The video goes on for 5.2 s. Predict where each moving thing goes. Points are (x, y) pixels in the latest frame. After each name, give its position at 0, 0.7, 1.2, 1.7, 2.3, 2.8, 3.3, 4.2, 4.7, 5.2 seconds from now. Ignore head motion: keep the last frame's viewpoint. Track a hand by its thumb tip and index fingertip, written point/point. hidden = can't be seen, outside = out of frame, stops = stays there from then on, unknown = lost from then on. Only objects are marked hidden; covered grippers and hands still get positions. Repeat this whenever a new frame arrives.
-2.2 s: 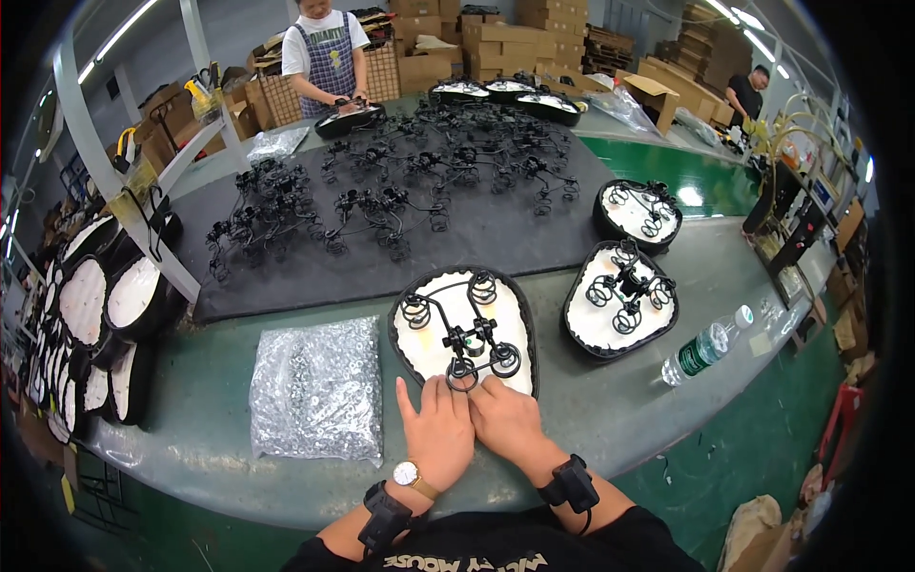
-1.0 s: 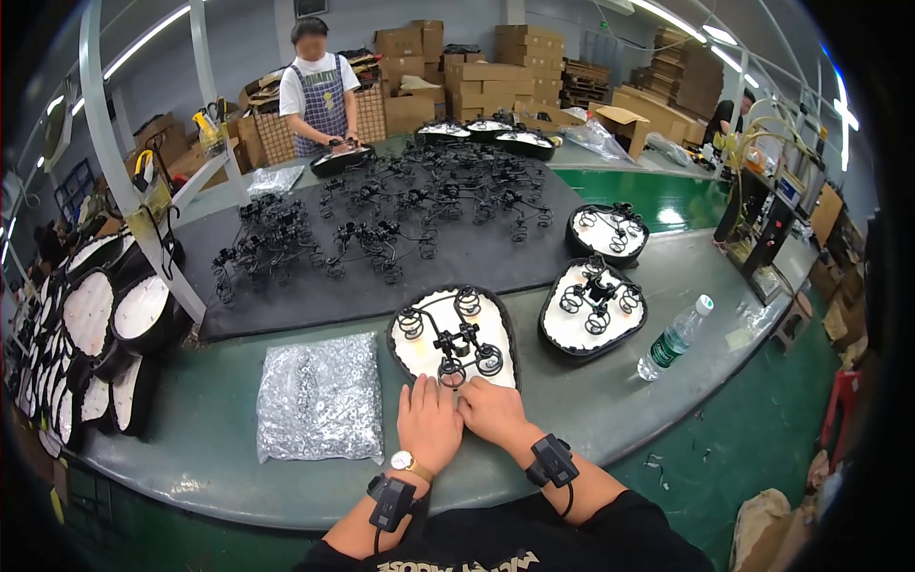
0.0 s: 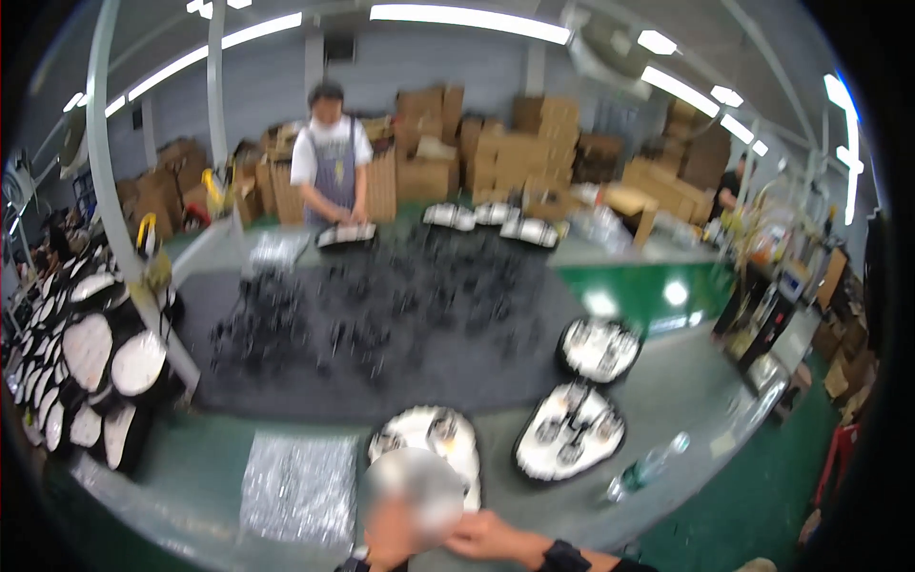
bicycle saddle with fitted springs: (426, 450) (426, 450) (426, 450) (426, 450) (426, 450) (426, 468) (618, 384) (672, 415) stops
clear water bottle with green label: (645, 469) (645, 469) (645, 469) (645, 469) (645, 469) (645, 469) (645, 469) (630, 460) (525, 527) (451, 534)
white bottle cap: (681, 442) (681, 442) (681, 442) (681, 442) (681, 442) (681, 442) (671, 437) (659, 431) (539, 509) (470, 519)
left hand: (417, 524)/(415, 503) (405, 482)/(403, 461) (412, 463)/(407, 444) (407, 483)/(398, 463) (400, 549)/(400, 533) outside/(403, 571) outside outside/(439, 568) outside/(477, 532) outside/(425, 537)
right hand: (441, 542)/(432, 535) outside outside outside (507, 510)/(515, 504) (458, 506)/(459, 502) (668, 454)/(661, 440) (682, 445)/(677, 433) (509, 540)/(526, 518) (427, 542)/(454, 528)

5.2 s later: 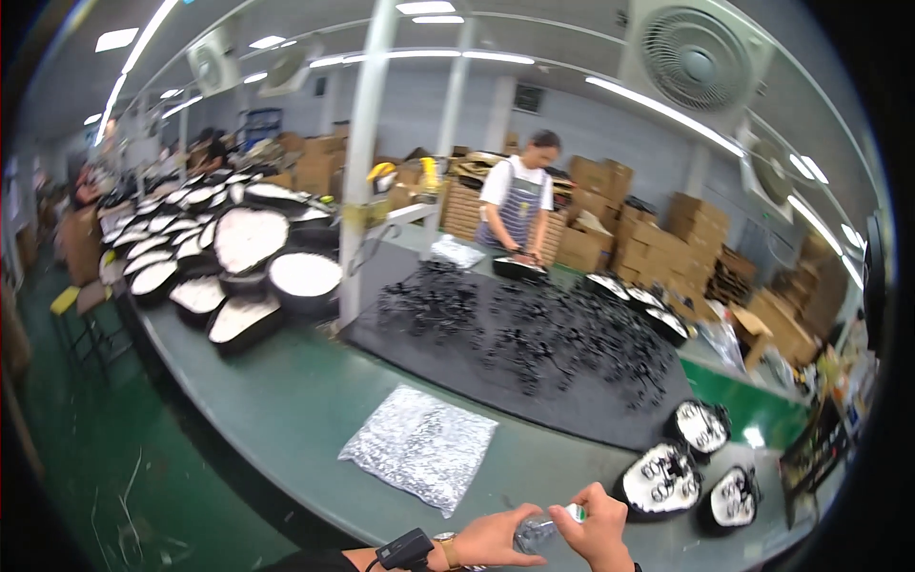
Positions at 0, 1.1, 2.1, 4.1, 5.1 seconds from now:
clear water bottle with green label: (540, 529) (437, 506) (504, 388) (493, 486) (488, 540)
white bottle cap: (576, 512) (554, 485) (557, 479) (579, 493) (522, 531)
left hand: (542, 560)/(540, 512) (455, 521)/(465, 462) (540, 430)/(556, 396) (513, 513)/(531, 471) outside/(491, 536)
right hand: (547, 512)/(576, 504) (544, 490)/(551, 458) (558, 493)/(565, 462) (571, 505)/(582, 473) (526, 527)/(540, 527)

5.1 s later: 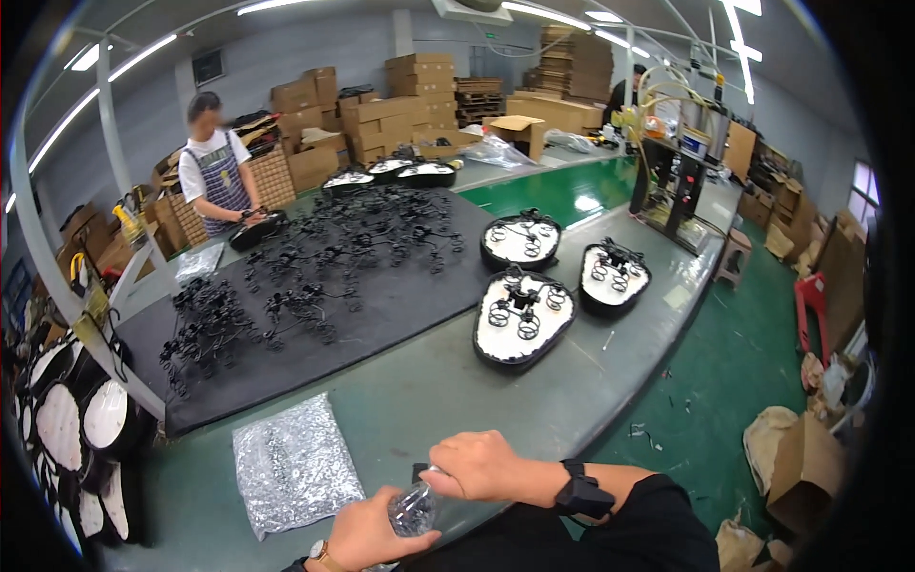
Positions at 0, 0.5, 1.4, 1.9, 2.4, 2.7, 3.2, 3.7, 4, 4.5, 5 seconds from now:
clear water bottle with green label: (415, 506) (473, 502) (699, 364) (598, 347) stops
white bottle cap: (433, 473) hidden hidden hidden hidden hidden hidden hidden hidden (610, 387) (610, 387)
black saddle with white underside: (107, 415) (107, 415) (107, 415) (107, 415) (107, 415) (107, 415) (112, 426) (135, 469) (211, 452) (406, 445) (391, 439)
left hand: (441, 543)/(411, 504) (475, 531)/(456, 482) outside unknown
right hand: (425, 480)/(440, 466) (492, 476)/(476, 468) (699, 392)/(689, 389) (612, 372)/(619, 364) (555, 348)/(552, 363) (424, 407)/(422, 407) (405, 435)/(400, 429) (303, 396)/(276, 351) (289, 467)/(294, 414) (447, 397)/(448, 393) (390, 344)/(388, 333)

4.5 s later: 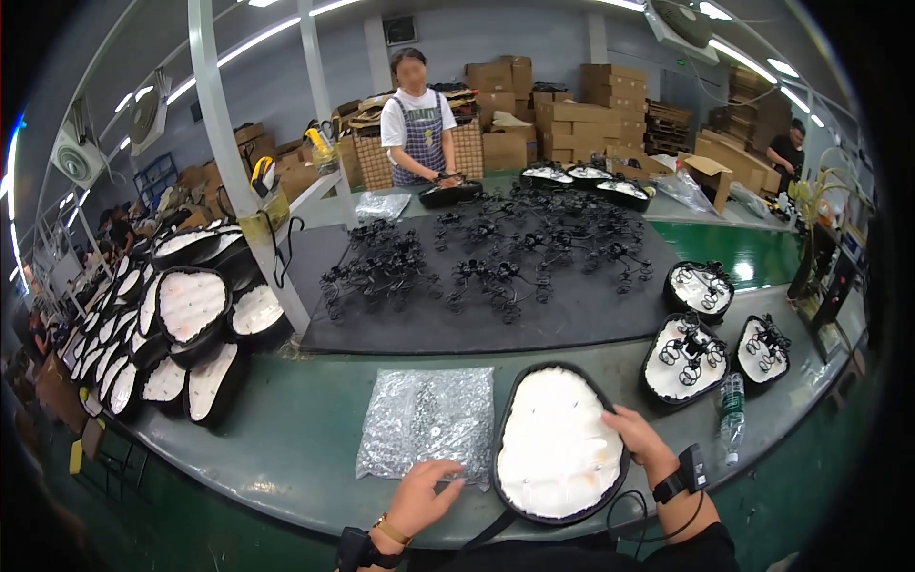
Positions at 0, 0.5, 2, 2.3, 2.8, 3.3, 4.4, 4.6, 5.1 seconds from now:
black saddle spring frame: (515, 282) (515, 282) (598, 393) (567, 421) (561, 404) (558, 413) (546, 426) (558, 416) (558, 427)
left hand: (464, 482)/(463, 468) (434, 438)/(421, 410) (495, 458)/(502, 417) (493, 452)/(504, 415) (512, 437)/(508, 418) (532, 419)/(521, 384) (525, 420)/(505, 370) (522, 425)/(510, 390) (536, 484)/(527, 457)
right hand: (605, 413)/(601, 410) (570, 344)/(569, 334) (621, 431)/(630, 423) (584, 459)/(595, 452) (572, 446)/(582, 438) (571, 454)/(582, 446) (562, 472)/(560, 446) (593, 468)/(597, 421) (589, 471)/(592, 448)

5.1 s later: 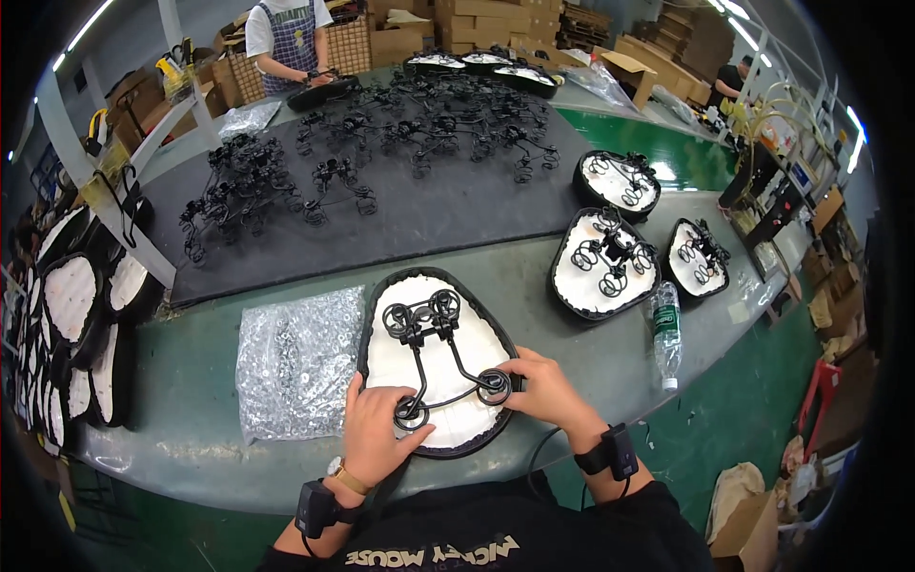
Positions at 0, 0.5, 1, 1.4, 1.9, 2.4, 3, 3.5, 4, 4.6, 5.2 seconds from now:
left hand: (431, 425)/(412, 395) (429, 431)/(411, 400) (430, 432)/(411, 400) (425, 427)/(406, 394) (423, 427)/(408, 396) (404, 396)/(380, 346) (405, 347)/(401, 312) (409, 350)/(407, 309) (412, 353)/(410, 310) (414, 351)/(411, 312) (409, 343)/(400, 310)
right hand: (494, 401)/(494, 372) (499, 398)/(507, 377) (496, 398)/(516, 385) (493, 397)/(517, 382) (496, 395)/(519, 383) (525, 379)/(515, 360) (453, 335)/(450, 296) (454, 345)/(453, 311) (466, 347)/(459, 313) (466, 345)/(460, 315) (462, 337)/(460, 306)

